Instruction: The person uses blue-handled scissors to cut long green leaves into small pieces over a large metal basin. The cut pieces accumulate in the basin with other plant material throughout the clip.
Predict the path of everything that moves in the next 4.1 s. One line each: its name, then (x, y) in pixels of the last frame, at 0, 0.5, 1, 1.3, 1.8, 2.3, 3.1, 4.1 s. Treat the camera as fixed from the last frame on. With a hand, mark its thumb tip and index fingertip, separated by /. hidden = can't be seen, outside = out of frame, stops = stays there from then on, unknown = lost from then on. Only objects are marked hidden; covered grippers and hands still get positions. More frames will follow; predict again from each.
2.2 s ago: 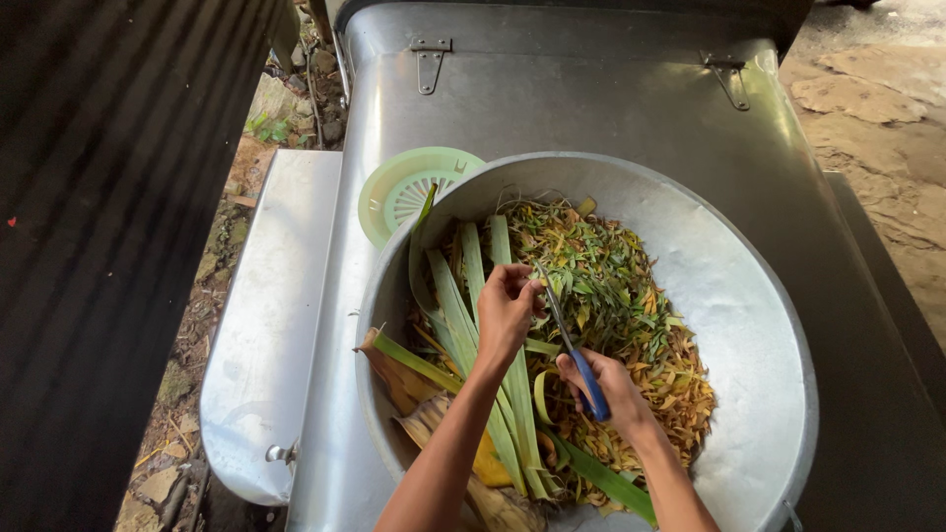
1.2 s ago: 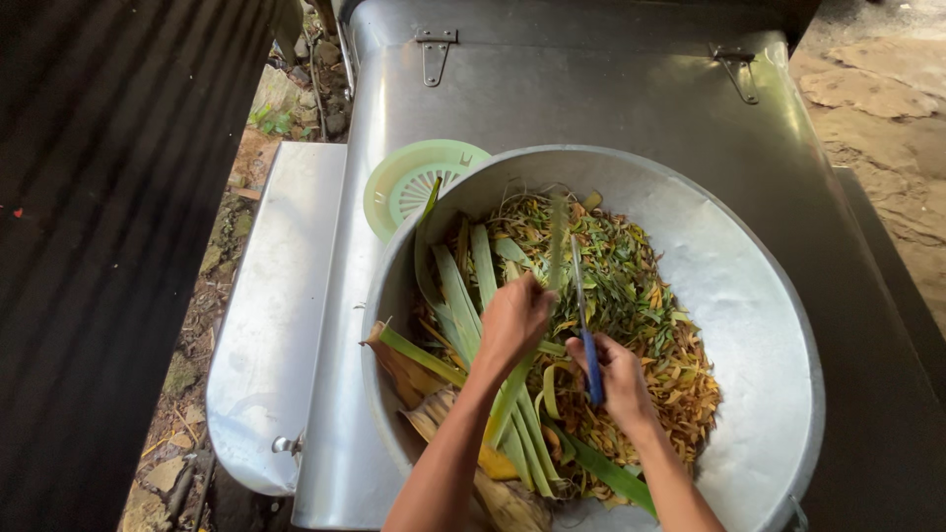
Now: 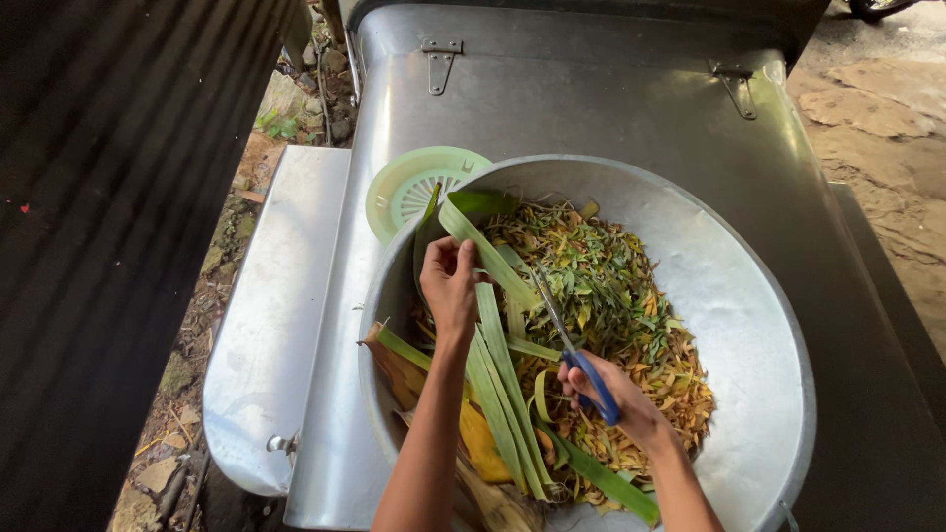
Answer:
long green leaf: (485, 254) (485, 257) (496, 256) (505, 259) (528, 262) (559, 275) (557, 283) (569, 311)
left hand: (467, 241)/(468, 245) (471, 245)/(471, 249) (489, 250)/(490, 257) (499, 255)/(500, 262) (528, 274)/(518, 247) (553, 287)/(544, 266) (550, 285)/(551, 295) (568, 292)/(565, 307)

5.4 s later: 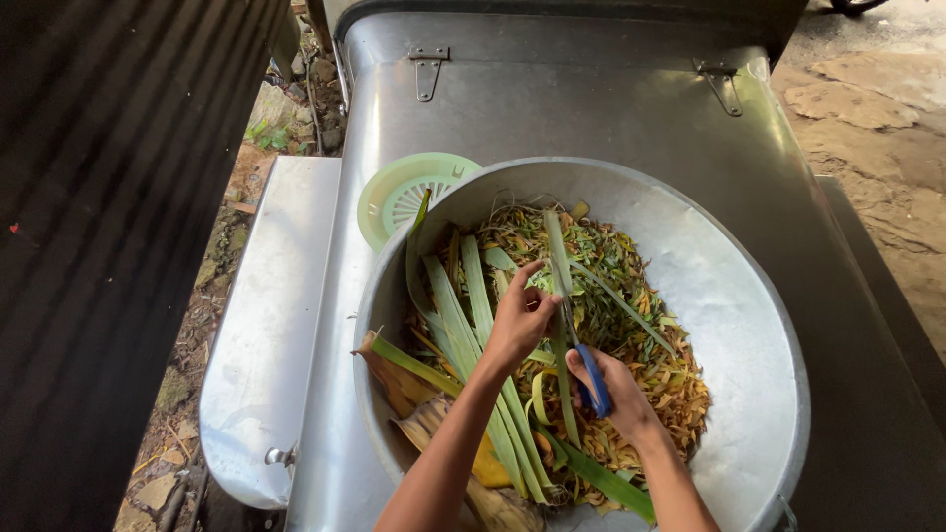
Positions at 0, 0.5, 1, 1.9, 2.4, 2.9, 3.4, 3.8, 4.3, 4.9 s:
blue-handled scissors: (579, 346) (588, 337) (606, 332) (629, 325) (715, 309) (642, 303) (675, 278) (637, 291) (618, 313) (628, 272)
long green leaf: (560, 318) (575, 333) (584, 341) (557, 323) (588, 340) (552, 310) (595, 300) (589, 313) (579, 312) (594, 306)
narrow green leaf strip: (622, 304) (622, 304) (622, 304) (622, 304) (622, 304) (629, 287) (644, 258) (614, 270) hidden hidden
left hand: (559, 296)/(542, 260) (574, 315)/(568, 283) (581, 345)/(583, 317) (556, 308)/(561, 321) (586, 321)/(608, 283) (550, 280)/(558, 260) (594, 304)/(599, 272) (584, 301)/(567, 257) (564, 248)/(567, 241) (582, 275)/(592, 269)
right hand: (576, 353)/(577, 382) (583, 340)/(581, 369) (605, 342)/(582, 362) (623, 327)/(601, 345) (682, 310)/(674, 317) (646, 315)/(658, 311) (634, 298)/(642, 304) (604, 311)/(609, 312) (587, 338)/(594, 336) (598, 290)/(607, 299)

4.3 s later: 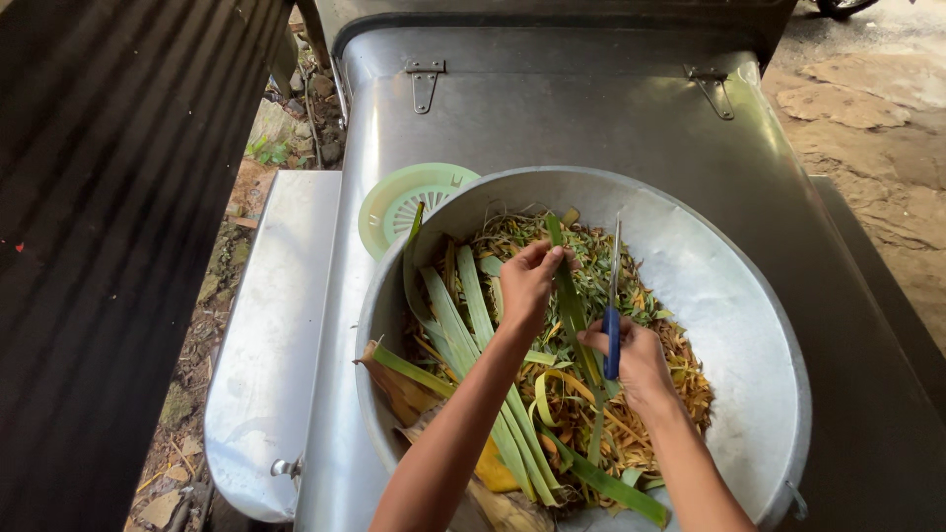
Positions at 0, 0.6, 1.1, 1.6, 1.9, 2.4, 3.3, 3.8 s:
blue-handled scissors: (612, 310) (619, 269) (612, 306) (586, 333) (585, 336) (580, 340) (610, 322) (599, 324)
long green leaf: (573, 310) (588, 304) (551, 296) (553, 306) (549, 304) (535, 299) (564, 288) (564, 284)
left hand: (557, 248)/(559, 241) (575, 275)/(585, 269) (548, 277)/(559, 282) (547, 292)/(559, 305) (542, 288)/(550, 300) (538, 281)/(531, 277) (557, 298)/(565, 311) (556, 293)/(567, 306)
right hand: (582, 335)/(590, 334) (591, 287)/(600, 297) (599, 306)/(591, 324) (582, 339)/(582, 366) (582, 340)/(579, 369) (577, 349)/(573, 369) (603, 335)/(593, 339) (596, 329)/(579, 355)

